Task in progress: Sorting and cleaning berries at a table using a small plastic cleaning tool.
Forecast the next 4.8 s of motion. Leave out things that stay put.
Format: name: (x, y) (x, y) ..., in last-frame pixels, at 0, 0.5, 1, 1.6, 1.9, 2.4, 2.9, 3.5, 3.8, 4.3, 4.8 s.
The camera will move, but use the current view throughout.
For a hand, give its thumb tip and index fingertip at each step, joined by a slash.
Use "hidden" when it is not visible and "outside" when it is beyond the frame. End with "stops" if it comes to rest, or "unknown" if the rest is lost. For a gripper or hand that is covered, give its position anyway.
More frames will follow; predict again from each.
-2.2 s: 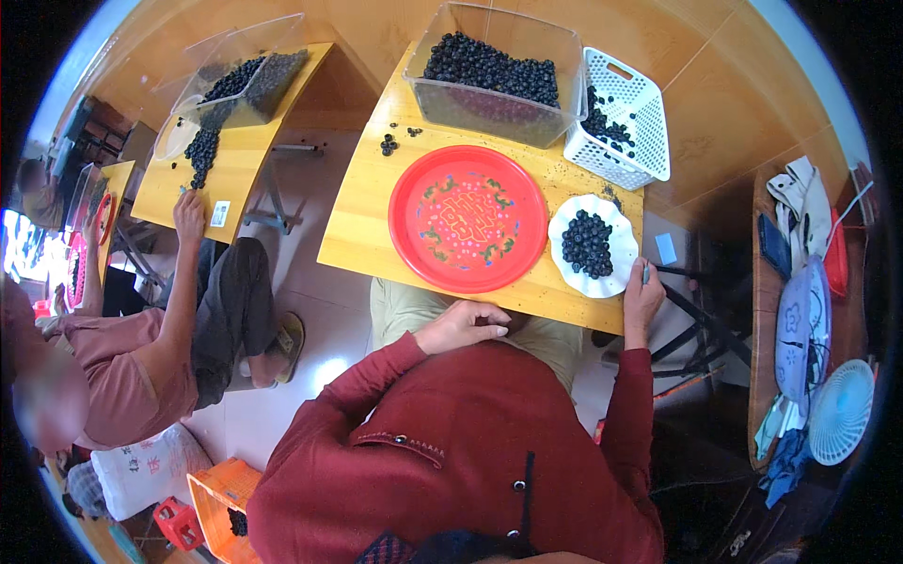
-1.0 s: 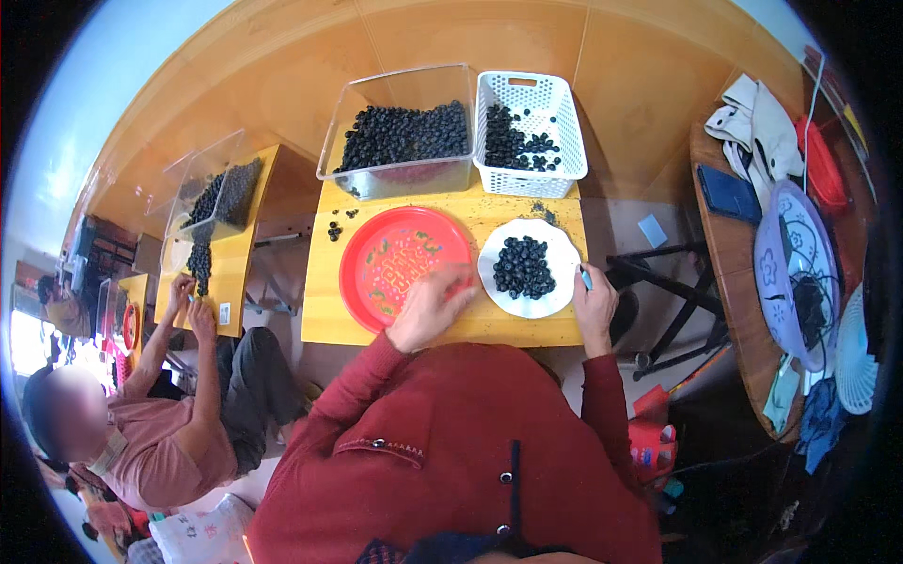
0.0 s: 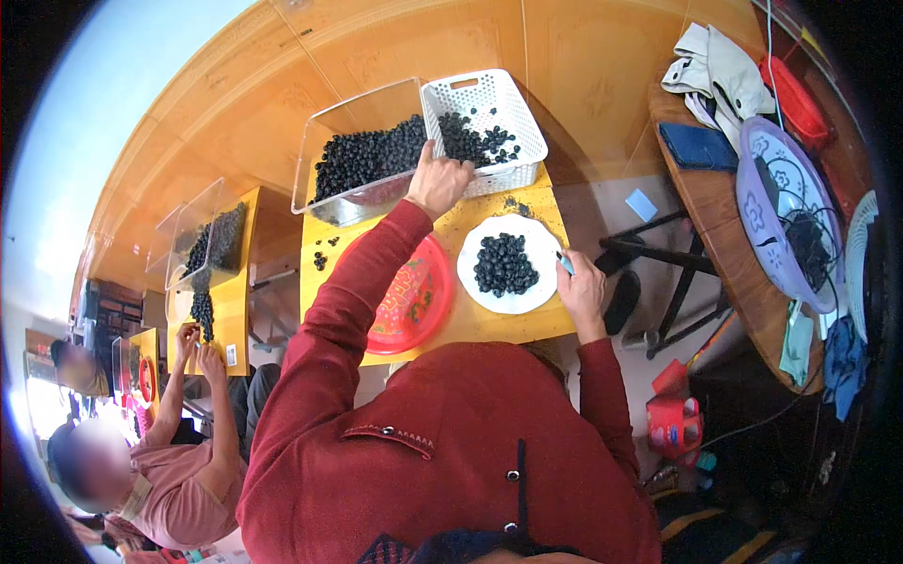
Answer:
left hand: (466, 174)/(458, 176) (480, 200)/(483, 182) (486, 254)/(482, 244) (487, 261)/(486, 252) (486, 264)/(484, 254) (486, 272)/(487, 263) (484, 270)/(488, 260) (492, 285)/(486, 273) (490, 297)/(488, 280) (485, 296)/(484, 285) (493, 297)/(490, 287)

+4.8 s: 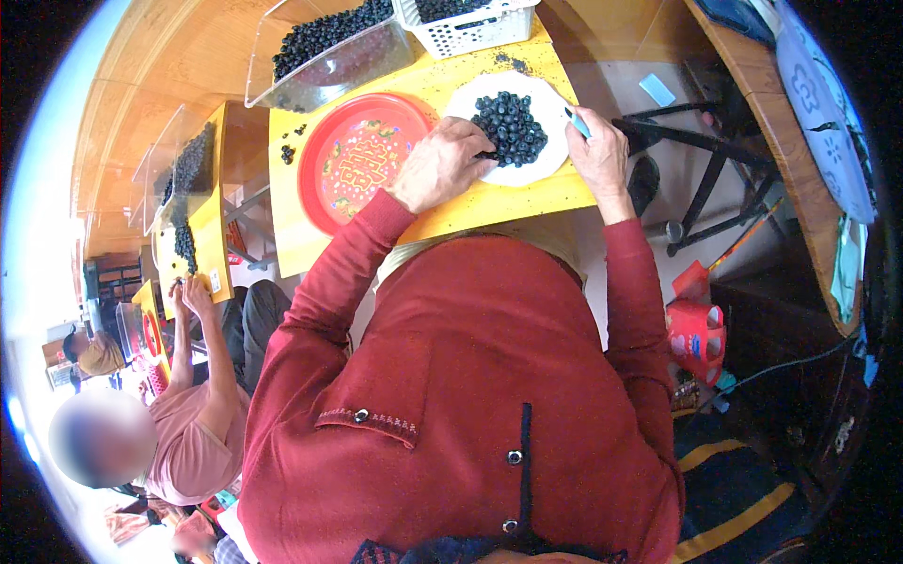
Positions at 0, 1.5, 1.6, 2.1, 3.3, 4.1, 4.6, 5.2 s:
small light-blue cleaning tool: (578, 123) (579, 118) (578, 117) (581, 152) (547, 168) (518, 182) (526, 187) (526, 187)
dark berry: hidden (508, 185) (504, 176) (477, 154) (481, 178) (490, 174) (504, 178) (510, 178)
left hand: (490, 164)/(486, 152) (507, 189)/(503, 174) (504, 183)/(504, 166) (463, 141)/(475, 137) (471, 158)/(489, 152) (473, 158)/(491, 152) (480, 161)/(498, 155) (485, 162)/(499, 155)
right hand: (571, 121)/(574, 109) (571, 117)/(574, 105) (571, 117)/(572, 106) (544, 143)/(543, 134) (516, 161)/(508, 134) (501, 189)/(505, 144) (509, 189)/(511, 151) (512, 190)/(513, 155)

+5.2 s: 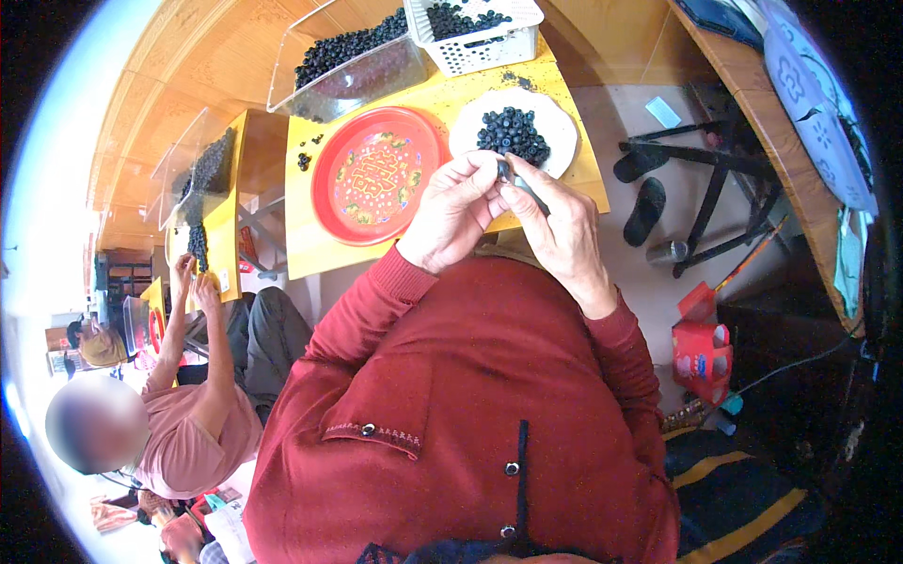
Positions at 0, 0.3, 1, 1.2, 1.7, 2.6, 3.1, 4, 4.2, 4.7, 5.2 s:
small light-blue cleaning tool: (523, 189) (523, 189) (543, 192) (535, 193) (604, 183) (606, 198) (596, 203) (527, 188) (519, 195) (521, 202) (534, 186)
dark berry: (502, 168) (505, 173) (505, 187) (501, 196) (396, 168) stops
dark berry: hidden hidden hidden hidden hidden (502, 177) (515, 189) (498, 179) (499, 182) (503, 190) (505, 214)
left hand: (485, 166)/(499, 160) (486, 170)/(500, 164) (486, 180)/(501, 178) (485, 186)/(501, 185) (397, 175)/(391, 169) (500, 190)/(494, 175) (509, 200)/(511, 184) (490, 186)/(495, 170) (490, 188)/(494, 172) (490, 194)/(495, 179) (495, 214)/(503, 207)
right hand: (510, 191)/(512, 159) (514, 195)/(514, 166) (527, 193)/(528, 164) (515, 193)/(510, 178) (582, 181)/(577, 172) (586, 194)/(580, 192) (576, 198)/(571, 197) (533, 196)/(526, 187) (527, 201)/(521, 188) (524, 207)/(520, 194) (540, 198)/(535, 185)

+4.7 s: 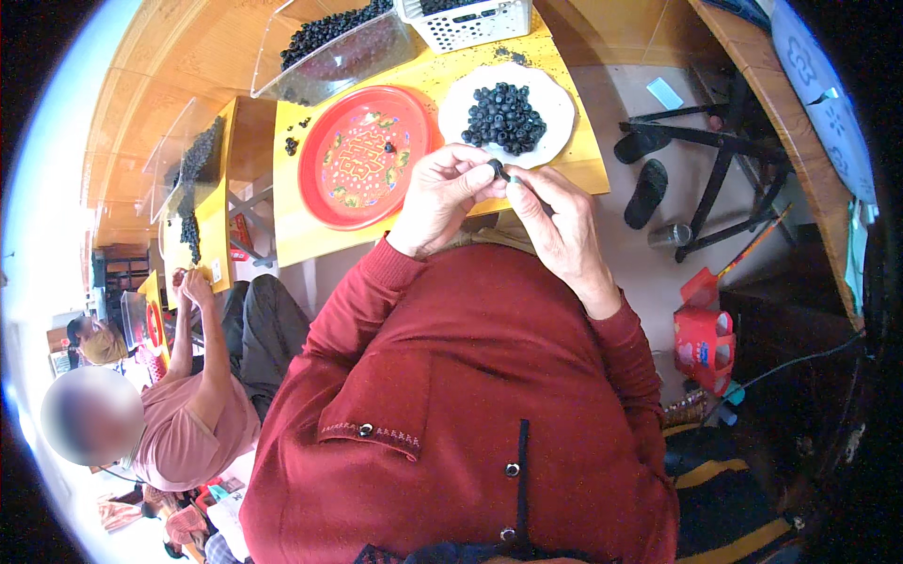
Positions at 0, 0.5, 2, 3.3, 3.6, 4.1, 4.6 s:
small light-blue cleaning tool: (514, 180) (528, 163) (584, 175) (586, 182) (565, 179) (539, 175) (517, 164)
dark berry: (494, 168) (494, 193) hidden (399, 164) stops
dark berry: hidden hidden hidden (500, 130) (489, 130) (483, 144) (487, 158)
left hand: (480, 173)/(485, 156) (485, 193)/(494, 186) (425, 150)/(421, 139) (496, 140)/(501, 130) (476, 133)/(481, 121) (463, 145)/(471, 137) (467, 154)/(481, 149)
right hand: (516, 186)/(513, 173) (534, 176)/(529, 163) (570, 173)/(566, 168) (569, 179)/(567, 175) (545, 176)/(544, 170) (520, 175)/(520, 169) (490, 169)/(494, 156)

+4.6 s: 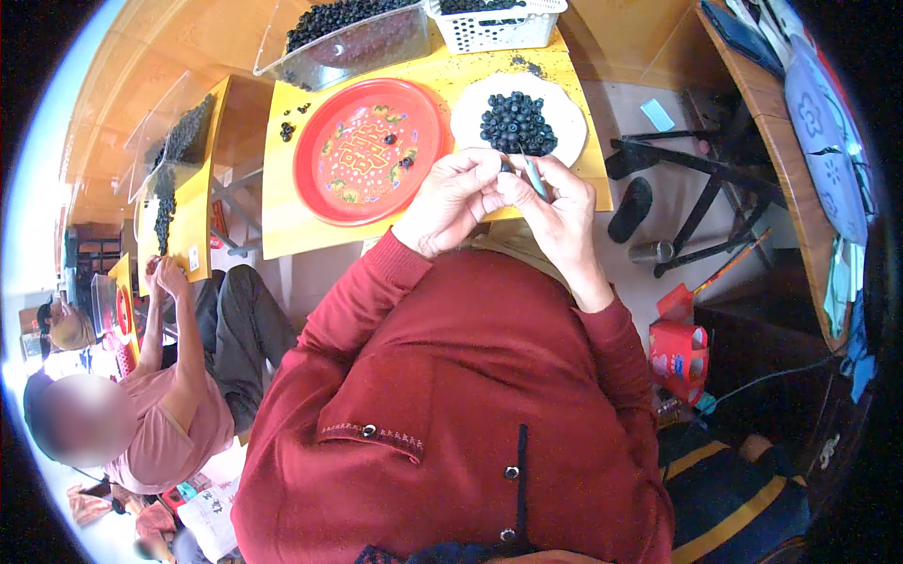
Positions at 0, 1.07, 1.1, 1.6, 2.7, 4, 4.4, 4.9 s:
small light-blue cleaning tool: (535, 176) (532, 189) (532, 190) (573, 170) (570, 182) (571, 188) (559, 182) (542, 179)
dark berry: (505, 166) (514, 172) (515, 172) (524, 191) hidden (364, 166) stops
left hand: (486, 160)/(500, 157) (495, 171)/(508, 163) (495, 171)/(508, 164) (504, 187)/(513, 193) (414, 155)/(412, 146) (505, 165)/(510, 150) (501, 160)/(506, 147) (494, 159)/(503, 148)
right hand: (509, 178)/(512, 165) (530, 189)/(527, 166) (530, 190)/(527, 166) (577, 176)/(567, 164) (570, 192)/(568, 177) (572, 195)/(568, 184) (559, 191)/(555, 180) (542, 188)/(539, 175)

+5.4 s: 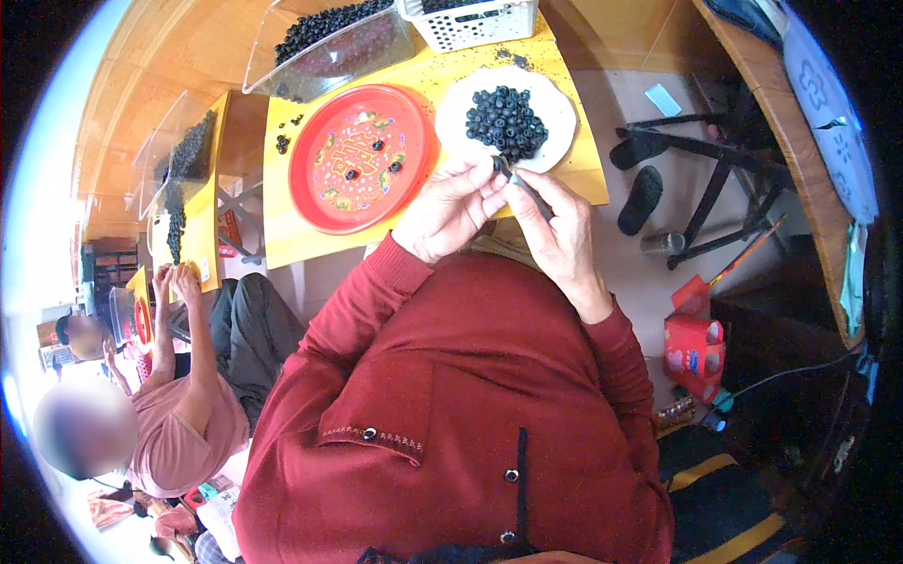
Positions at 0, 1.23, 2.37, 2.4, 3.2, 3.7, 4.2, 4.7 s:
small light-blue cleaning tool: (521, 185) (534, 179) (535, 191) (533, 190) (564, 202) (591, 212) (583, 206) (535, 181)
dark berry: (499, 164) (513, 177) (494, 188) (494, 188) (433, 179) (403, 175) stops
left hand: (481, 162)/(494, 154) (493, 175)/(508, 171) (474, 185)/(491, 179) (472, 186)/(491, 179) (402, 164)/(397, 155) (510, 177)/(506, 163) (509, 182)/(513, 170) (480, 171)/(497, 157)
right hand: (516, 190)/(516, 173) (536, 189)/(535, 170) (514, 195)/(509, 190) (513, 195)/(507, 191) (541, 203)/(538, 198) (570, 212)/(566, 203) (560, 206)/(557, 199) (507, 180)/(503, 173)

